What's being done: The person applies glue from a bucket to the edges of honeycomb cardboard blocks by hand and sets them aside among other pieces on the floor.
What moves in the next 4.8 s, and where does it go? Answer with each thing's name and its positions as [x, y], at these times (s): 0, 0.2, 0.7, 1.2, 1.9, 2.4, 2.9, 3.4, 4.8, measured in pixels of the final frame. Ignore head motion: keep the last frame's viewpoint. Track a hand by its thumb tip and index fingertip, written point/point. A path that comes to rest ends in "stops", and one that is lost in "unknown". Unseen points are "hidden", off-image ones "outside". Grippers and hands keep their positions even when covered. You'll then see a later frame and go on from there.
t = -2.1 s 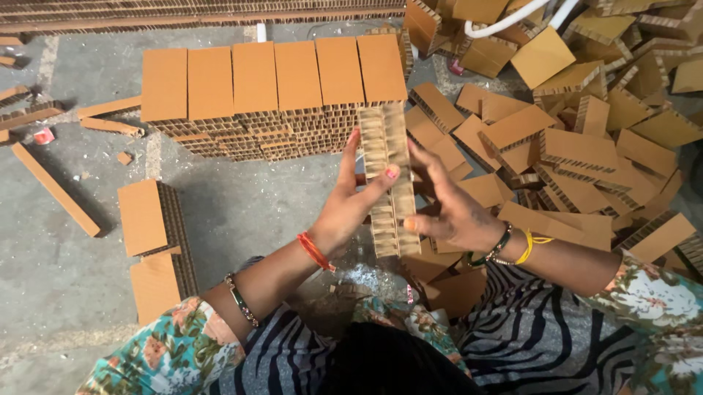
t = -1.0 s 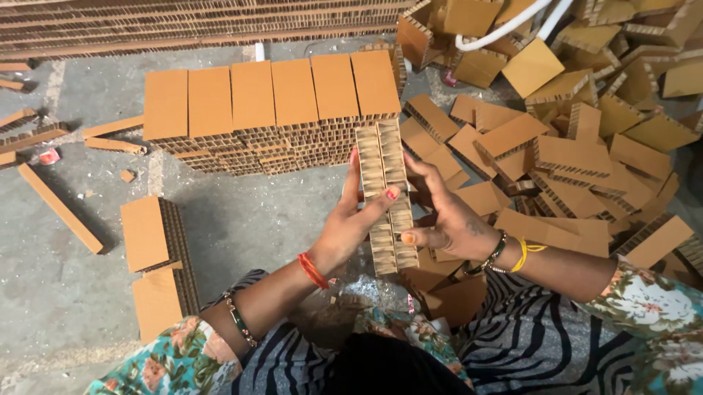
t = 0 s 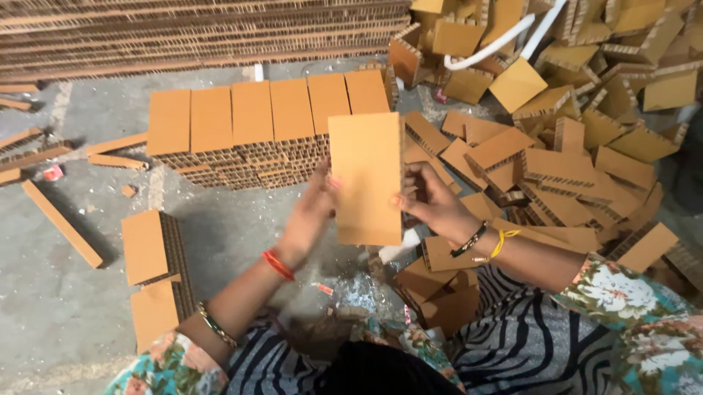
double-layer honeycomb cardboard block: [366, 179] [366, 191] [352, 173] [124, 83] [130, 89] [127, 88] [139, 101] stops
white foam glue applicator: [400, 246] [400, 246] [400, 246] [400, 246] [400, 246] [400, 246] [400, 246] [400, 246] [383, 223]
left hand: [340, 186]/[331, 152] [378, 217]/[334, 169] [360, 199]/[321, 161] [175, 104]/[122, 95] [177, 116]/[125, 101] [178, 113]/[126, 99] [163, 78]/[149, 52] [328, 238]/[338, 221] [261, 147]/[308, 161]
right hand: [394, 197]/[398, 175] [390, 216]/[392, 178] [402, 221]/[401, 165] [455, 282]/[431, 246] [428, 275]/[410, 249] [430, 277]/[413, 249] [468, 240]/[450, 208] [424, 242]/[420, 233] [393, 240]/[375, 217]

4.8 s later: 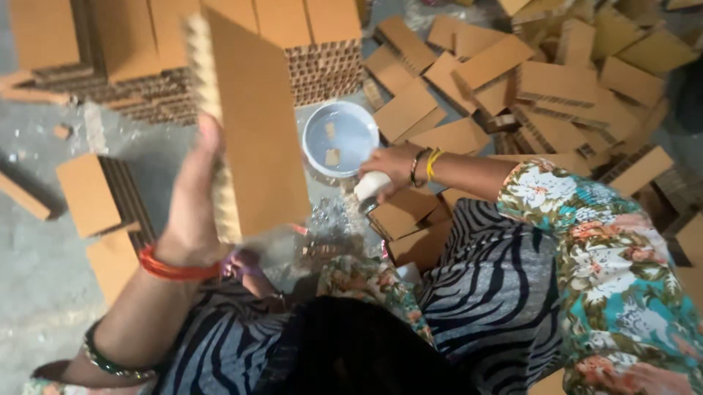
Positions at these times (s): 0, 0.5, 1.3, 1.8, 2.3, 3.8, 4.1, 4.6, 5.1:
honeycomb cardboard piece: [247, 126] [190, 148] [200, 117] [193, 94] [207, 95] [321, 152] [321, 139] [314, 151] [325, 180]
white foam glue applicator: [371, 187] [378, 189] [377, 119] [360, 125] [365, 110] [439, 127] [431, 196] [434, 259] [490, 88]
left hand: [202, 120]/[272, 133] [103, 117]/[170, 115] [127, 73]/[145, 42] [163, 79]/[179, 49] [175, 77]/[186, 48] [288, 117]/[335, 124] [291, 122]/[302, 104] [289, 120]/[330, 134] [297, 142]/[333, 140]
right hand: [382, 204]/[363, 178] [389, 200]/[371, 177] [380, 139]/[382, 122] [366, 144]/[365, 121] [367, 134]/[369, 100] [362, 167]/[361, 139] [355, 218]/[343, 185] [375, 254]/[353, 241] [395, 109]/[405, 86]

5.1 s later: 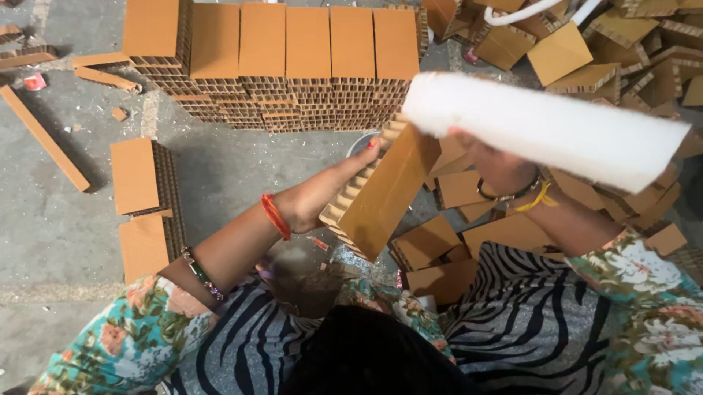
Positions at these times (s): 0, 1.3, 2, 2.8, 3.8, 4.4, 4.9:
honeycomb cardboard piece: [382, 184] [371, 136] [349, 147] [339, 116] [389, 158] [400, 167] [400, 164]
honeycomb cardboard piece: hidden hidden hidden hidden [428, 153] [433, 168] [431, 166]
white foam glue applicator: [543, 129] [472, 181] [468, 116] [417, 202] hidden hidden hidden
left hand: [371, 145]/[392, 152] [349, 116]/[377, 133] [338, 125]/[361, 139] [318, 97]/[349, 110] [393, 180]/[377, 115] [409, 195]/[383, 116] [410, 186]/[387, 120]
right hand: [454, 134]/[466, 116] [408, 183]/[409, 156] [436, 139]/[436, 123] [432, 223]/[429, 204] [435, 188]/[441, 99] [436, 199]/[440, 115] [433, 188]/[435, 121]

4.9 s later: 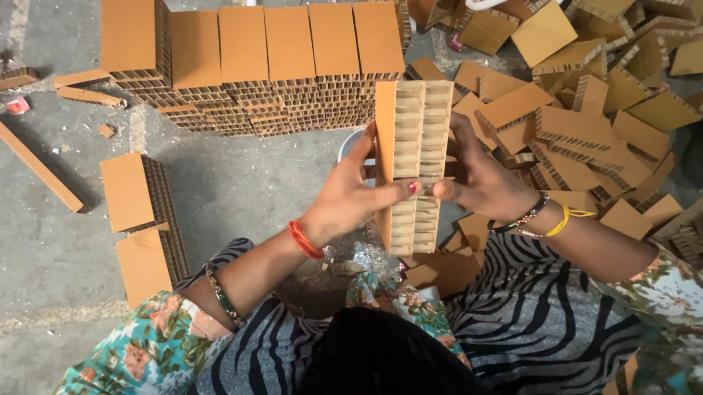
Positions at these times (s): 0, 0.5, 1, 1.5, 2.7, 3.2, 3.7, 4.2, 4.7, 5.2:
honeycomb cardboard piece: [400, 167] [351, 147] [319, 135] [172, 14] [165, 8] [170, 7] [221, 43] stops
honeycomb cardboard piece: [432, 167] [375, 140] [340, 132] [186, 3] outside outside [224, 34] stops
honeycomb cardboard piece: hidden hidden hidden hidden hidden hidden hidden [483, 241] [407, 158] [322, 140]
left hand: [412, 189]/[382, 122] [355, 140]/[353, 121] [332, 127]/[320, 120] [193, 18]/[159, 8] [215, 33]/[170, 10] [220, 39]/[174, 12] [230, 66]/[208, 35] [373, 232]/[364, 205] [383, 169]/[407, 152] [290, 119]/[330, 120]
right hand: [436, 190]/[431, 119] [414, 176]/[394, 126] [396, 188]/[381, 134] [455, 268]/[431, 227] [439, 247]/[415, 209] [443, 246]/[424, 212] [479, 199]/[470, 181] [484, 238]/[476, 231] [455, 150]/[428, 113] [429, 208]/[413, 210]

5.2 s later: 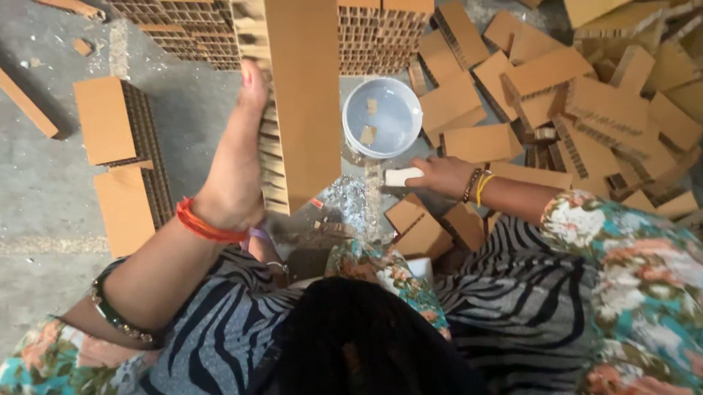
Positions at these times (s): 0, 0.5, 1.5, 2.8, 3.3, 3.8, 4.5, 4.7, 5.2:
honeycomb cardboard piece: [294, 99] [291, 82] [299, 63] [369, 120] [363, 121] [362, 135] [375, 143] [359, 114] [358, 103]
white foam glue applicator: [403, 177] [409, 185] [407, 116] [516, 33] [477, 178] [489, 257] [587, 84] [546, 129] [556, 118]
left hand: [248, 66]/[308, 74] [250, 75]/[304, 81] [257, 60]/[315, 71] [332, 82]/[388, 116] [329, 95]/[378, 129] [331, 98]/[382, 119] [342, 101]/[391, 125] [318, 73]/[380, 108] [314, 68]/[375, 84]
right hand: [425, 184]/[408, 185] [414, 199]/[405, 174] [410, 135]/[413, 109] [432, 66]/[450, 34] [400, 193]/[402, 152] [421, 232]/[420, 190] [468, 101]/[484, 73] [438, 149]/[453, 102] [449, 119]/[454, 85]

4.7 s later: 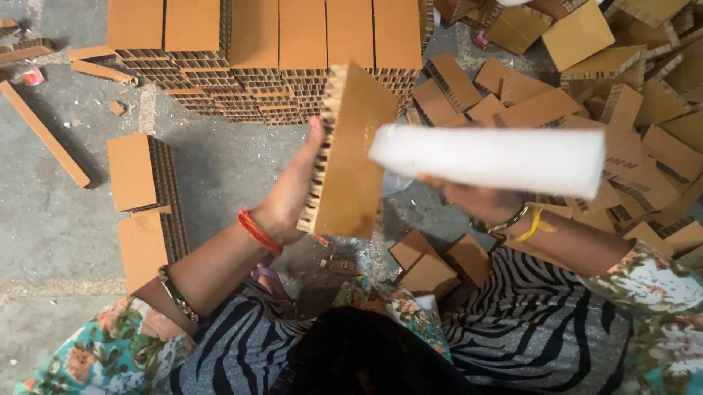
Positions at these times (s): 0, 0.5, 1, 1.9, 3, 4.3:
honeycomb cardboard piece: [349, 151] [347, 142] [358, 163] [344, 140] [339, 147] [392, 172]
honeycomb cardboard piece: hidden hidden hidden hidden [456, 176] [426, 173]
white foam glue applicator: [488, 158] [496, 151] [453, 229] [425, 176] [406, 206] hidden
left hand: [313, 120]/[368, 146] [309, 116]/[362, 127] [333, 139]/[373, 157] [321, 112]/[363, 136] [319, 124]/[351, 143] [392, 216]/[377, 135]
right hand: [420, 179]/[429, 139] [427, 154]/[430, 125] [403, 203]/[401, 172] [420, 176]/[412, 157] [459, 196]/[449, 163] [424, 206]/[437, 105]

